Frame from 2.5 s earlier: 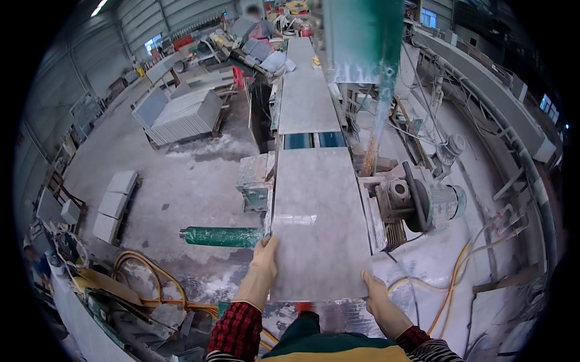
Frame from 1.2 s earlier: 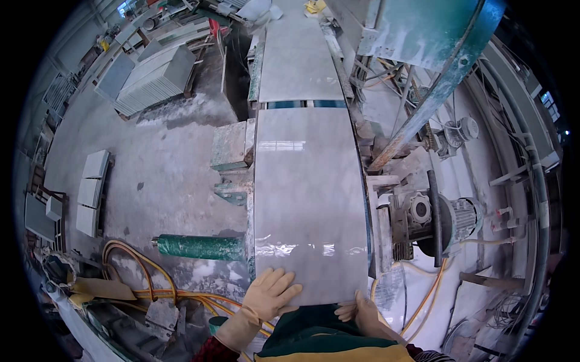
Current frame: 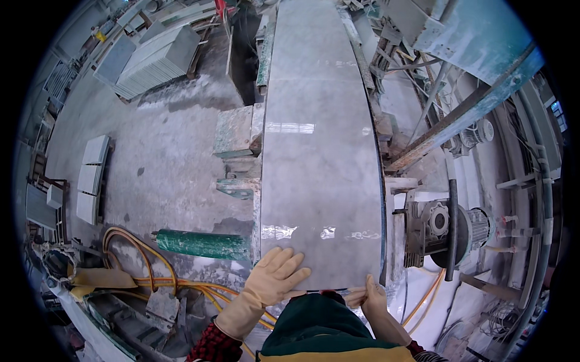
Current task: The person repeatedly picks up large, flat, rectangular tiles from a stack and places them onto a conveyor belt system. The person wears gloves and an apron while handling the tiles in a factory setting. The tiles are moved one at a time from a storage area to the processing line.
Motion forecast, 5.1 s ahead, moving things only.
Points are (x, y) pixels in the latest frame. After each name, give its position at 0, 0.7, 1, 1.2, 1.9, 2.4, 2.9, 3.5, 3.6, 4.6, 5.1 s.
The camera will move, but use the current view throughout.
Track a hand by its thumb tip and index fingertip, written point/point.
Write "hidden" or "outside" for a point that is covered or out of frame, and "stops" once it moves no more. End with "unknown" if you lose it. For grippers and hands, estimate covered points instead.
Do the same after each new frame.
polished light grey marble tile: (321, 179) (321, 173) (322, 173) (307, 177) (302, 171) hidden hidden hidden hidden hidden hidden
left hand: (302, 292)/(307, 270) (308, 287)/(314, 267) (311, 280)/(316, 259) (291, 276)/(288, 257) outside outside outside outside outside outside outside
right hand: (373, 276)/(351, 290) (383, 268)/(360, 286) (381, 259)/(365, 281) (345, 282)/(348, 279) (269, 257)/(254, 247) (244, 360)/(230, 358) outside outside outside outside outside

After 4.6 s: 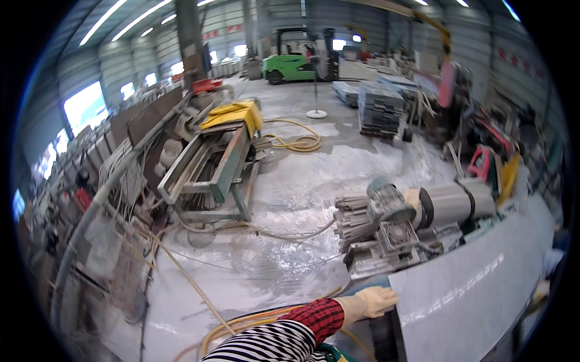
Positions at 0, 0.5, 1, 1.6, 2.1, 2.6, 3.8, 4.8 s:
left hand: (378, 312)/(394, 300) (378, 307)/(386, 299) (399, 311)/(410, 299) (412, 304)/(427, 292) (412, 306)/(427, 291) (411, 306)/(426, 291) (408, 307)/(423, 293) (406, 308)/(421, 293)
right hand: outside (430, 354)/(440, 347) outside outside/(453, 360) outside/(454, 360) outside outside outside

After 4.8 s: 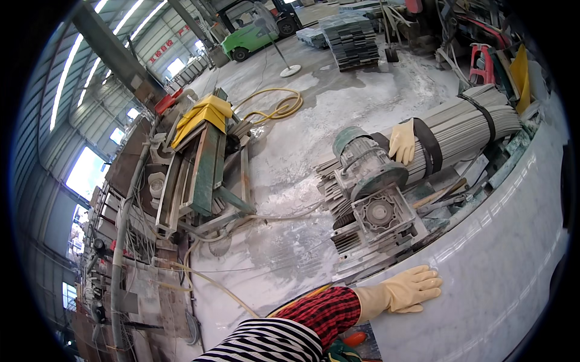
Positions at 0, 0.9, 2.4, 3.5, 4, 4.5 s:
polished light grey marble tile: (444, 306) (444, 306) (444, 306) (453, 359) outside (409, 359)

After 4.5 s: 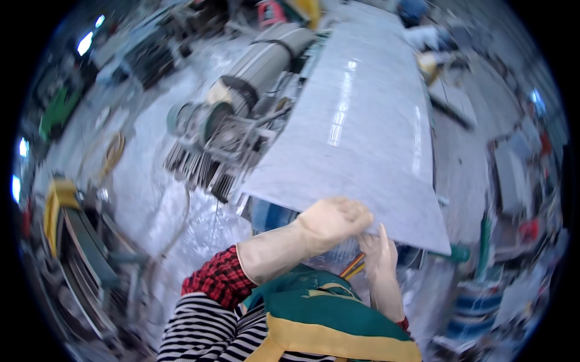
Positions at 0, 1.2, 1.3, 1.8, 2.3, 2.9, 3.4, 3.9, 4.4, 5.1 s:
polished light grey marble tile: (349, 190) (369, 197) (361, 201) (343, 213) (351, 231) (346, 222) (402, 223) (451, 289) (447, 309) (455, 314)
left hand: (351, 227)/(364, 216) (335, 233)/(345, 221) (331, 239)/(343, 226) (328, 256)/(340, 244) (315, 215)/(327, 194) (333, 185)/(323, 170) (399, 190)/(384, 170) (465, 268)/(454, 263) (461, 281)/(451, 278) (451, 290)/(443, 294)
right hand: (379, 224)/(371, 218) (390, 239)/(386, 237) (379, 243)/(372, 243) (345, 232)/(338, 235) (343, 268)/(338, 264) (323, 260)/(322, 253) (391, 270)/(386, 263) (462, 320)/(458, 319) (455, 344)/(455, 337) (415, 350)/(409, 343)

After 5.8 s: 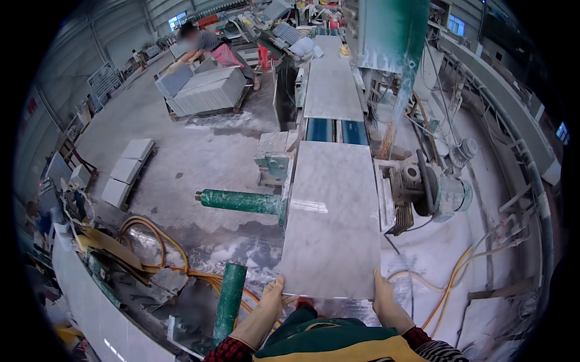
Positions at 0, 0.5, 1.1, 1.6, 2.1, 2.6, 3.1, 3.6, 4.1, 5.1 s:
polished light grey marble tile: (333, 214) (325, 178) (332, 169) (335, 166) (336, 179) (325, 145) (325, 145) (325, 145) (325, 145) hidden
left hand: (281, 276)/(290, 279) (283, 233)/(292, 238) (287, 228)/(296, 234) (289, 224)/(298, 231) (300, 228)/(301, 230) (245, 277)/(251, 277) (261, 339)/(264, 335) outside outside outside
right hand: (371, 289)/(377, 269) (374, 233)/(367, 245) (376, 223)/(369, 237) (375, 218)/(370, 232) (378, 212)/(372, 212) (303, 212)/(298, 200) (289, 214)/(285, 209) (312, 210)/(304, 200) (330, 239)/(328, 228) outside

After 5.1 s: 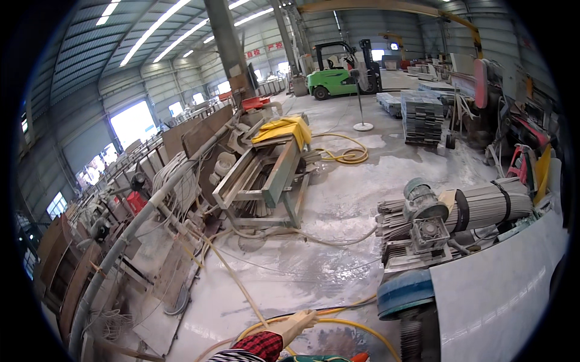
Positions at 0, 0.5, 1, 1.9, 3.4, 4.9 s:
left hand: (316, 311)/(317, 315) (413, 305)/(423, 293) (438, 312)/(451, 298) (440, 311)/(453, 300) (429, 323)/(439, 314) (441, 310)/(453, 301)

